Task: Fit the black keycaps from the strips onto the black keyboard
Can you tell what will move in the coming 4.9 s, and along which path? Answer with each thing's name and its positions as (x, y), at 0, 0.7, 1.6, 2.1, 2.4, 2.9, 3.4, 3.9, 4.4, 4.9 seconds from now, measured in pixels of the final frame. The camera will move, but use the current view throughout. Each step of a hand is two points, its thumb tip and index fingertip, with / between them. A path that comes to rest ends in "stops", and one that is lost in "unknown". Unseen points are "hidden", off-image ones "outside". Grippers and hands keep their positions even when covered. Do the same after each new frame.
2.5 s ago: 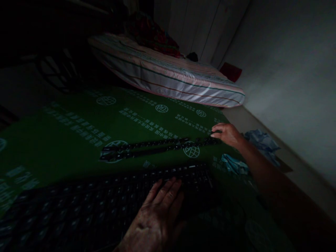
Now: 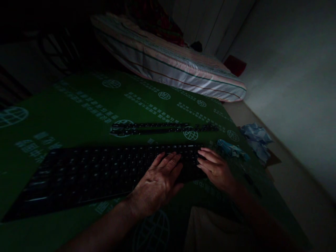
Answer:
left hand: (182, 184)/(183, 167) (182, 183)/(183, 166) (181, 181)/(182, 166) (179, 181)/(181, 165) (180, 181)/(181, 165) (177, 180)/(180, 165) stops
right hand: (199, 165)/(195, 163) (197, 171)/(194, 162) (198, 171)/(198, 162) (198, 171)/(198, 162) (201, 170)/(203, 158) (200, 169)/(206, 156) (202, 167)/(207, 155) (206, 163)/(211, 152) (204, 158)/(208, 147) (205, 159)/(206, 147)

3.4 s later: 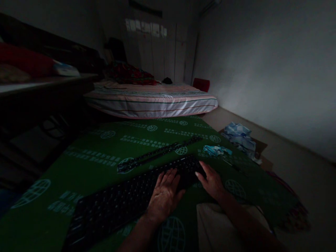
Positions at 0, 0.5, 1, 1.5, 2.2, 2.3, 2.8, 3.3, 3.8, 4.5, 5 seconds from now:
right hand: (198, 173)/(199, 162) (200, 169)/(201, 158) (199, 166)/(198, 155) (199, 166)/(197, 156) (197, 166)/(195, 164) (197, 166)/(194, 166) (198, 150)/(195, 151) (195, 138)/(192, 138) (194, 137)/(192, 138) (193, 138)/(191, 137) (191, 143)/(187, 143)

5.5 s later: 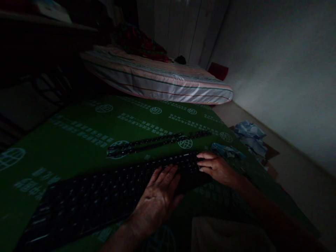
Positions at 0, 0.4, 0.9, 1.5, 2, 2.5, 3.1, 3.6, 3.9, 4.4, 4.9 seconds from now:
right hand: (201, 168)/(195, 167) (201, 169)/(195, 167) (201, 170)/(196, 167) (202, 170)/(196, 167) (202, 176)/(196, 166) (200, 177)/(196, 165) (200, 175)/(196, 165) (202, 175)/(197, 166) (203, 175)/(198, 169) (204, 174)/(201, 165) (199, 175)/(199, 163)

